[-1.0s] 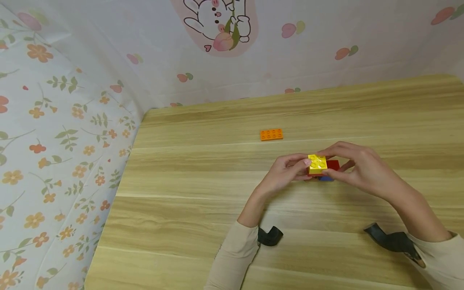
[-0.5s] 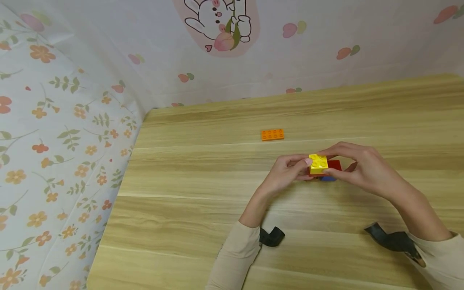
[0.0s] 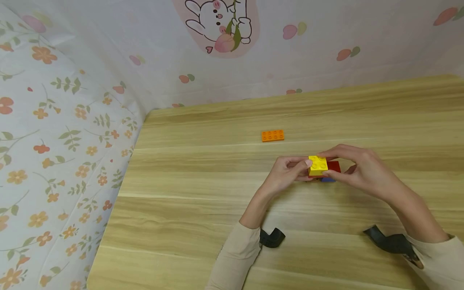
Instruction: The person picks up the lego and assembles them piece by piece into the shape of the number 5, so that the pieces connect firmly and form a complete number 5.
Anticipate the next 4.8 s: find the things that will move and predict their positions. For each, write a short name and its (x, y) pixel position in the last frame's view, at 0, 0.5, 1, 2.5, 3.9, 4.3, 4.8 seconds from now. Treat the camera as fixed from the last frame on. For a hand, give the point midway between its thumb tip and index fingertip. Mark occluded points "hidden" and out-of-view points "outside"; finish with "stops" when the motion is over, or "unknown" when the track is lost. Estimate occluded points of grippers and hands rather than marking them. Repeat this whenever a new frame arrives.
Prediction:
yellow, red and blue lego brick stack: (324, 169) (323, 169) (324, 168) (325, 168) (310, 170) (299, 170) (292, 170)
brown lego plate: hidden hidden (315, 179) (314, 179) (302, 182) (292, 181) hidden
left hand: (316, 162) (316, 162) (316, 162) (317, 161) (302, 164) (291, 163) (289, 168)
right hand: (327, 169) (326, 169) (335, 170) (339, 172) (324, 174) (312, 174) (305, 174)

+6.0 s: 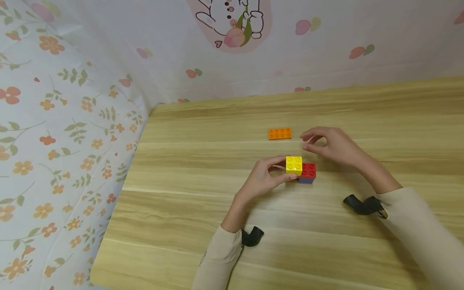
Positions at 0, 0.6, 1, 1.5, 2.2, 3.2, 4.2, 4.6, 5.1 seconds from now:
orange lego plate: (280, 134) (280, 134) (279, 134) (294, 137) (322, 139) (310, 155) (304, 162) stops
left hand: (299, 169) (297, 170) (297, 170) (298, 169) (296, 167) (291, 148) (296, 156) stops
right hand: (305, 144) (293, 132) (292, 134) (306, 138) (338, 142) (328, 159) (323, 166) stops

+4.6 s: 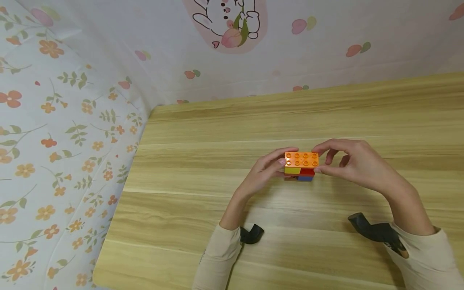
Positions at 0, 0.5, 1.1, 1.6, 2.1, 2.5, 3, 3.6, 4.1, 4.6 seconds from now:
left hand: (294, 155) (294, 156) (294, 156) (294, 156) (294, 156) (295, 156) (295, 155) (282, 147) (281, 173) (289, 173)
right hand: (320, 164) (319, 164) (319, 164) (320, 164) (320, 164) (319, 165) (318, 164) (325, 164) (331, 180) (319, 178)

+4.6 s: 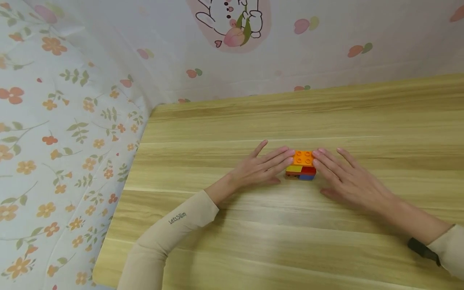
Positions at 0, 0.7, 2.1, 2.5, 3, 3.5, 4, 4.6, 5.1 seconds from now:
yellow, red and blue lego brick stack: (301, 171) (301, 159) (298, 170) stops
orange lego plate: (303, 158) (303, 138) (294, 151) (294, 151) (294, 151) (294, 151) (294, 151) (297, 150) (301, 150)
brown lego plate: (294, 177) (298, 178) (196, 263) (195, 266) (208, 256) (299, 220) (315, 205) (310, 196) (308, 195)
left hand: (291, 173) (293, 158) (261, 167) (205, 249) (213, 259) (296, 222) (311, 210) (300, 165) (298, 161)
right hand: (321, 177) (315, 160) (315, 174) (325, 182) (328, 185) (327, 209) (326, 209) (324, 200) (322, 200)

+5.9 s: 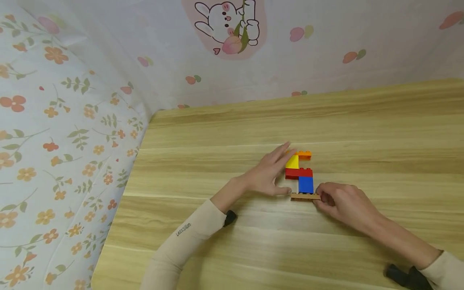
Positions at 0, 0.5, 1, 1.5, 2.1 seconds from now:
left hand: (298, 170) (303, 185) (306, 184) stops
right hand: (319, 202) (318, 204) (317, 187) (311, 185) (310, 185)

